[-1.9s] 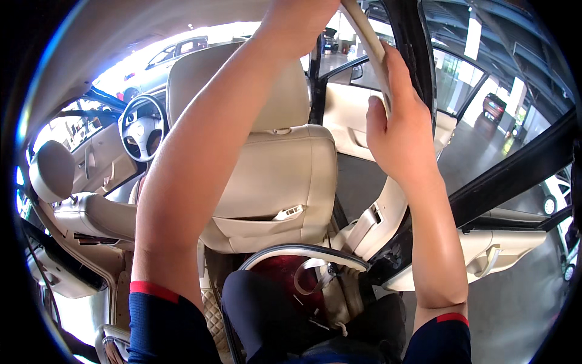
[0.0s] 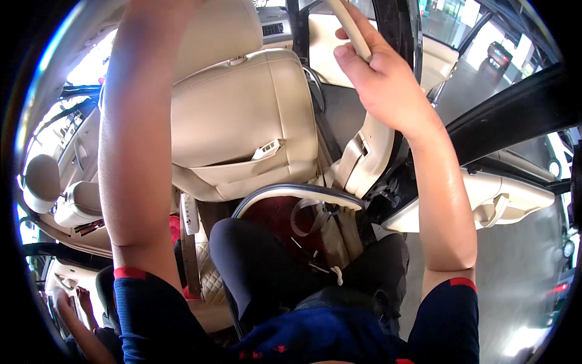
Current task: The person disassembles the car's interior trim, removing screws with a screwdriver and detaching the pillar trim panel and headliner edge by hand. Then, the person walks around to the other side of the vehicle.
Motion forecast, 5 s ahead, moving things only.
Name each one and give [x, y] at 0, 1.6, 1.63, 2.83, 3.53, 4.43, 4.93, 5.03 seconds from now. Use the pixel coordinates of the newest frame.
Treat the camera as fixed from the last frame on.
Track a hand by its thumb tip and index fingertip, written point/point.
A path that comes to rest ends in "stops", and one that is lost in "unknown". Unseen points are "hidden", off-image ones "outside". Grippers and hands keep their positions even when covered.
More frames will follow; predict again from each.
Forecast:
beige pillar trim panel: [351, 29] outside outside outside outside [373, 86] hidden hidden
right hand: [335, 58]/[342, 14] [378, 56]/[387, 60] [378, 56]/[390, 66] [359, 26]/[365, 10] [361, 38]/[368, 17] [371, 155]/[366, 127] [322, 260]/[316, 255] [318, 265]/[314, 258]

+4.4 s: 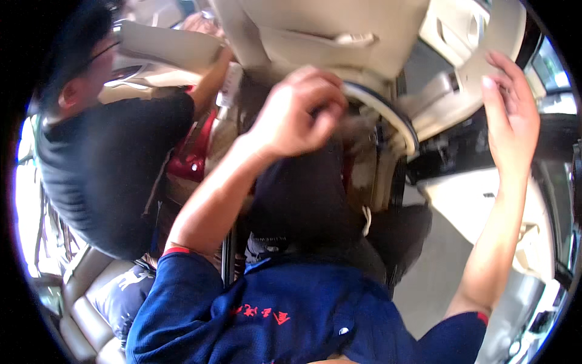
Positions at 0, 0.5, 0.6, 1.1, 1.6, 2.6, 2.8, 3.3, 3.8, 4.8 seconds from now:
black-handled screwdriver: hidden [337, 193] [332, 192] [337, 185] [343, 175] [437, 234] [454, 249] [486, 304] [484, 354] outside
left hand: [323, 102]/[331, 94] [235, 84]/[244, 75] [234, 85]/[243, 77] [288, 77]/[294, 68] [301, 78]/[309, 72] [416, 193]/[417, 193] [434, 211]/[434, 214] [475, 267]/[471, 263] [486, 300]/[483, 296] outside
right hand: [482, 76]/[486, 51] [344, 186]/[339, 178] [336, 191]/[334, 182] [330, 193]/[328, 187] [344, 168]/[347, 164] [431, 245]/[429, 241] [446, 259]/[443, 255] [472, 312]/[473, 308] [478, 351]/[481, 349] outside

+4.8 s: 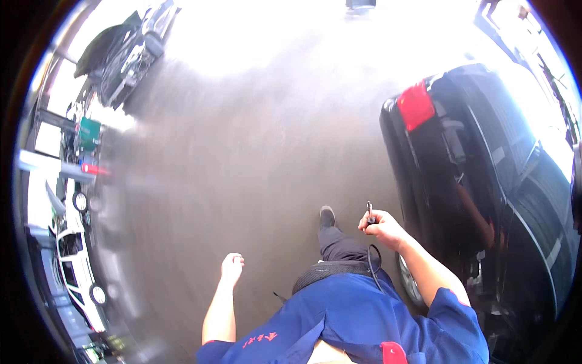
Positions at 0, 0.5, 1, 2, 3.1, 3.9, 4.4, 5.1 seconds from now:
black-handled screwdriver: [370, 215] [377, 71] [420, 36] [521, 62] [567, 152] [573, 195] hidden hidden
left hand: [239, 258]/[242, 258] [242, 173]/[241, 178] [321, 12]/[323, 15] [478, 27]/[477, 29] [548, 128]/[547, 130] [562, 187]/[560, 187] [561, 176]/[560, 176] [564, 176]/[563, 178]
right hand: [366, 230]/[363, 226] [370, 80]/[368, 76] [415, 37]/[415, 35] [518, 59]/[518, 58] [566, 149]/[566, 148] [573, 194]/[573, 194] unknown

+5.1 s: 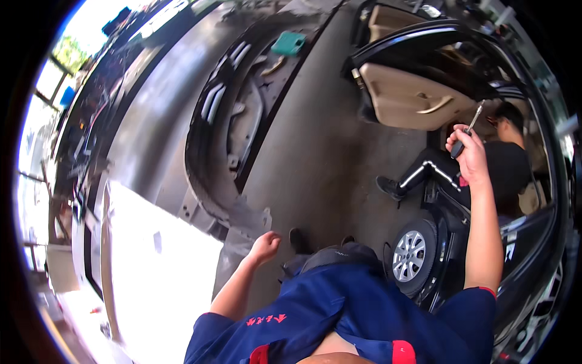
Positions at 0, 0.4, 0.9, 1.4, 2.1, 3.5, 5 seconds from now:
black-handled screwdriver: [466, 134] [349, 185] [329, 179] [278, 109] [254, 105] [251, 112] hidden
left hand: [275, 239]/[279, 237] [294, 254]/[296, 249] [329, 194]/[327, 174] [280, 120]/[281, 122] [256, 110]/[258, 115] [254, 118]/[250, 124] [362, 177]/[360, 178]
right hand: [457, 131]/[453, 128] [344, 195]/[342, 194] [334, 188]/[334, 182] [360, 136]/[361, 136] [368, 162]/[367, 164] [351, 156]/[351, 159] [311, 292]/[311, 289]

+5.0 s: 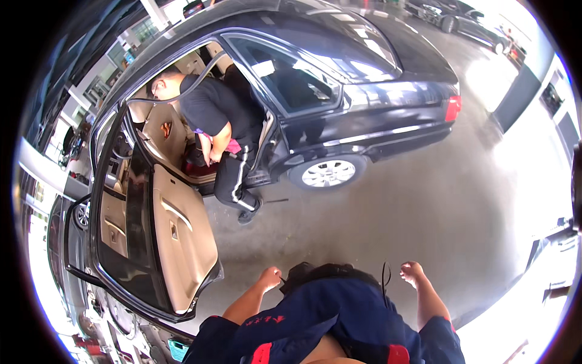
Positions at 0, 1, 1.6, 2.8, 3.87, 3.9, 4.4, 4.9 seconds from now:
left hand: [280, 274]/[281, 274] [249, 33]/[250, 32] [264, 3]/outside [304, 45]/[304, 37] [353, 286]/[350, 286] [356, 290]/[354, 290] [399, 292]/[400, 291] [366, 293]/[366, 292]
right hand: [403, 270]/[401, 270] [388, 70]/[392, 56] [380, 50]/[379, 42] [312, 22]/[314, 12] [305, 19]/[311, 13] [304, 19]/[310, 13] [308, 17]/[311, 13] [310, 18]/[313, 12]

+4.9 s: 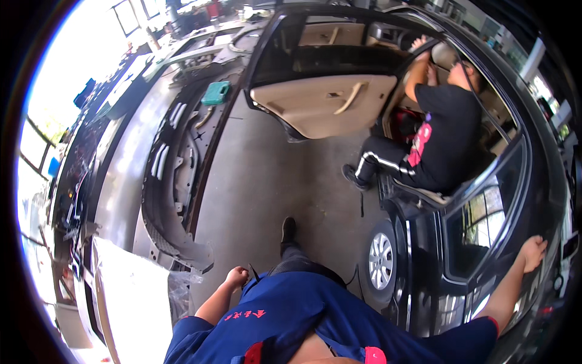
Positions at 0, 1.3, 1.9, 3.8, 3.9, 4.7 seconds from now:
left hand: [245, 273]/[246, 273] [249, 271]/[251, 271] [251, 273]/[252, 273] [287, 344]/[287, 339] [290, 345]/[289, 340] [290, 319]/[289, 317]
right hand: [540, 236]/[546, 238] [540, 237]/[545, 239] [541, 235]/[545, 235] [537, 217]/[543, 209] [537, 217]/[543, 209] [533, 225]/[543, 221]

